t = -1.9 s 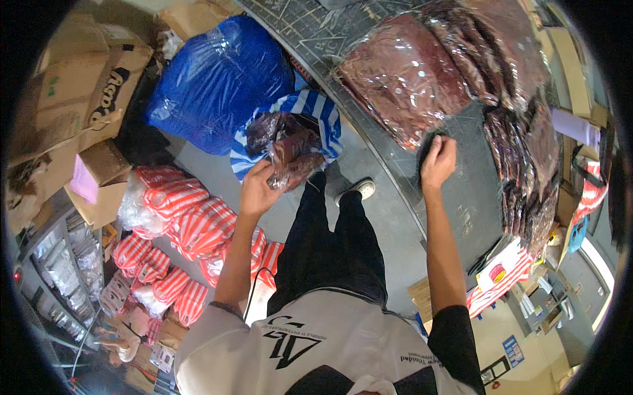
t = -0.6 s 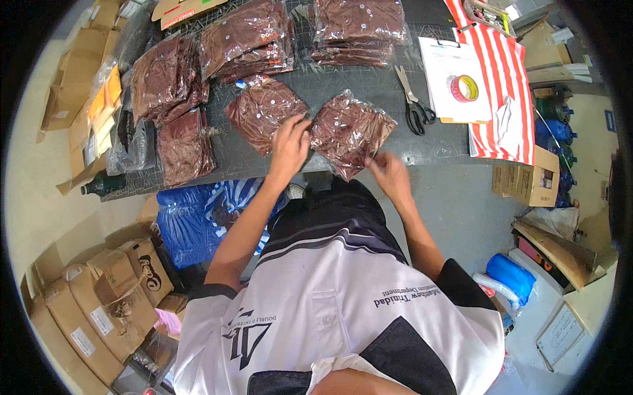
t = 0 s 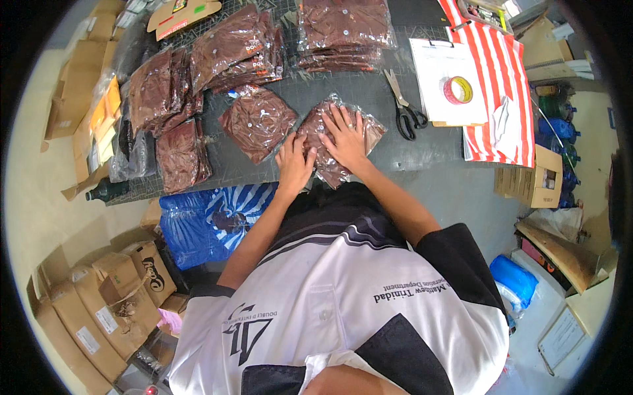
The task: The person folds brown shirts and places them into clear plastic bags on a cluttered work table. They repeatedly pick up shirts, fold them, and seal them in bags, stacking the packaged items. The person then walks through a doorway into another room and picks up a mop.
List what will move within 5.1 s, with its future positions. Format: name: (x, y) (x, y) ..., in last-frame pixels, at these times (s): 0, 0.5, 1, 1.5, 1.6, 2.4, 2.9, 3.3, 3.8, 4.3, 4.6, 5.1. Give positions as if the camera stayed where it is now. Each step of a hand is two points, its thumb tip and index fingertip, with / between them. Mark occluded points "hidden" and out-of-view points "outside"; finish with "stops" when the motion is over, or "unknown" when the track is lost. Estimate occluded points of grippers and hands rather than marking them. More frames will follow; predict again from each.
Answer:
brown shirt in clear plastic bag: (339, 139) (341, 149) (293, 130) (201, 67) (206, 38) (230, 49) stops
brown shirt in clear plastic bag: (258, 121) (258, 121) (258, 121) (258, 121) (258, 121) (258, 121) (256, 132) (258, 139) (269, 144) (266, 149) (267, 146) (276, 146)
left hand: (314, 150)/(302, 135) (321, 142)/(322, 141) (257, 140)/(263, 127) (173, 96)/(155, 87) (175, 61)/(158, 51) (209, 61)/(203, 51) (242, 150)/(232, 145) (272, 143)/(261, 126) (277, 145)/(267, 128) (285, 153)/(266, 137) (284, 151)/(266, 136) (265, 170)/(259, 172)
right hand: (325, 136)/(328, 116) (370, 147)/(377, 139) (329, 142)/(328, 117) (222, 33)/(230, 11) (220, 6)/outside (238, 44)/(265, 21) (285, 135)/(294, 125) (276, 140)/(268, 119) (280, 138)/(274, 120) (279, 140)/(265, 124) (278, 141)/(265, 122) (296, 138)/(303, 131)

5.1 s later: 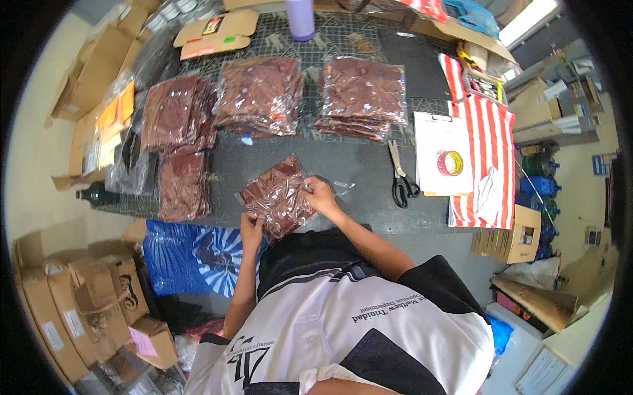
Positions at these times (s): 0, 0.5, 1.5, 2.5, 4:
brown shirt in clear plastic bag: (279, 197) (372, 84) (366, 92) stops
left hand: (263, 217)/(257, 217) (329, 76)/(318, 56) (202, 235)/(203, 228) (242, 244)/(241, 248) (192, 265)/(197, 259)
right hand: (299, 193)/(306, 186) (419, 94)/(432, 82) (317, 186)/(319, 187) (265, 194)/(272, 196) (305, 247)/(308, 243)

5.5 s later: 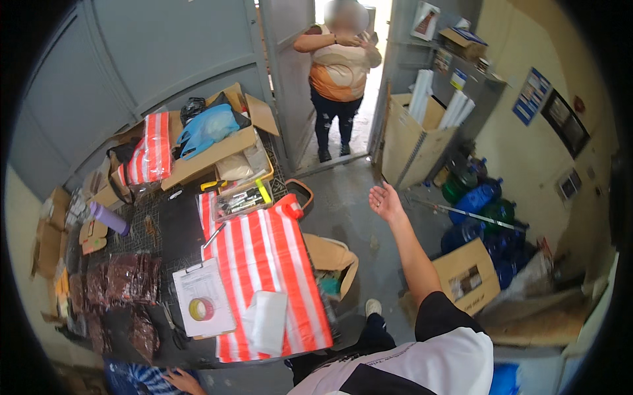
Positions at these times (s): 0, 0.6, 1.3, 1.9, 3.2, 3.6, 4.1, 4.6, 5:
pink banknote: hidden hidden (350, 86) (354, 137) (380, 115) (343, 96) hidden hidden hidden
left hand: (173, 370)/(164, 370) (321, 373)/(319, 374) (346, 313)/(344, 316) (345, 272)/(343, 271) (382, 116)/(382, 116) (344, 99)/(343, 98) (311, 123)/(311, 125) (312, 95)/(312, 94) (304, 95)/(307, 98)
right hand: (380, 182)/(371, 188) (376, 137)/(365, 144) (359, 78)/(349, 82) (352, 125)/(348, 131) (385, 115)/(381, 116) (347, 97)/(346, 94) (344, 78)/(343, 79) (342, 89)/(342, 95) (339, 84)/(340, 88)

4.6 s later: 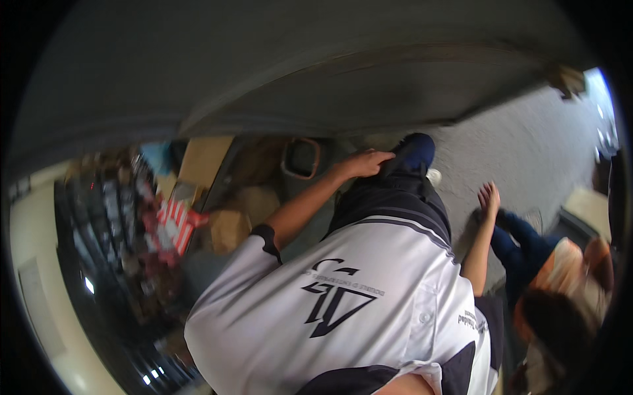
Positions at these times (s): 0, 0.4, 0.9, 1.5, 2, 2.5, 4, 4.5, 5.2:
left hand: (377, 165)/(390, 156) (422, 120)/(426, 125) (500, 161)/(495, 160) (542, 211)/(543, 217) (572, 239)/(570, 240) (580, 244)/(577, 245) unknown
right hand: (492, 182)/(487, 180) (489, 181)/(487, 182) (423, 230)/(419, 224) (489, 297)/(487, 289) (515, 284)/(511, 273) (523, 301)/(518, 293) (512, 355)/(512, 352) (519, 366)/(517, 362) (577, 319)/(575, 318)

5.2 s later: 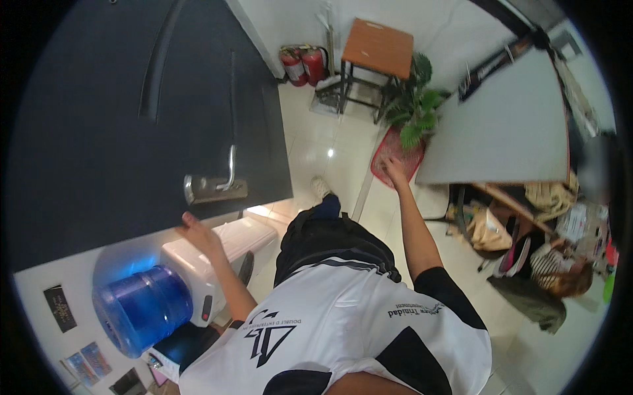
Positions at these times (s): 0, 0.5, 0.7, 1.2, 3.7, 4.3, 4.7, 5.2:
dark gray door with lever handle: (153, 123) (155, 111) (169, 106) (181, 79) hidden hidden hidden hidden
long-handled broom and dustpan set: (328, 74) (328, 74) (335, 67) (333, 70) (185, 135) (106, 186) (83, 217) (59, 217)
left hand: (184, 212)/(177, 213) (151, 185)/(147, 195) (136, 140)/(131, 146) (116, 156)/(116, 160) (389, 136)/(393, 136) (168, 271)/(173, 269) (171, 272)/(176, 270) (122, 290)/(125, 288)
right hand: (383, 158)/(381, 162) (339, 38)/(345, 40) (334, 33)/(345, 31) (328, 49)/(325, 44) (113, 93)/(117, 90) (64, 172)/(64, 166) (51, 217)/(50, 213) (35, 214)/(36, 209)

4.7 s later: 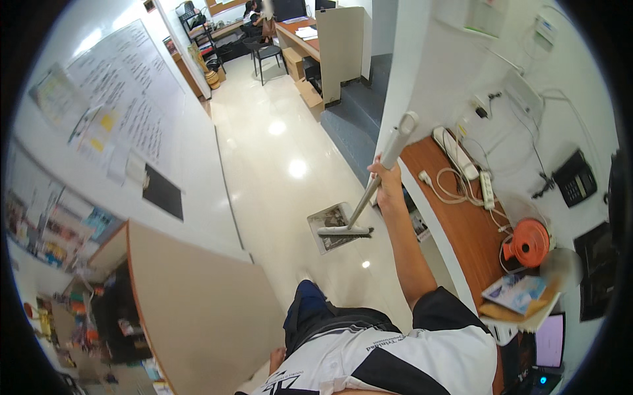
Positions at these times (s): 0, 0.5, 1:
long-handled broom and dustpan set: (361, 202) (350, 67) (392, 2)
left hand: (286, 345)/(288, 346) (257, 203)/(259, 206) (281, 113)/(282, 118)
right hand: (372, 165)/(381, 157) (368, 41)/(376, 41) outside

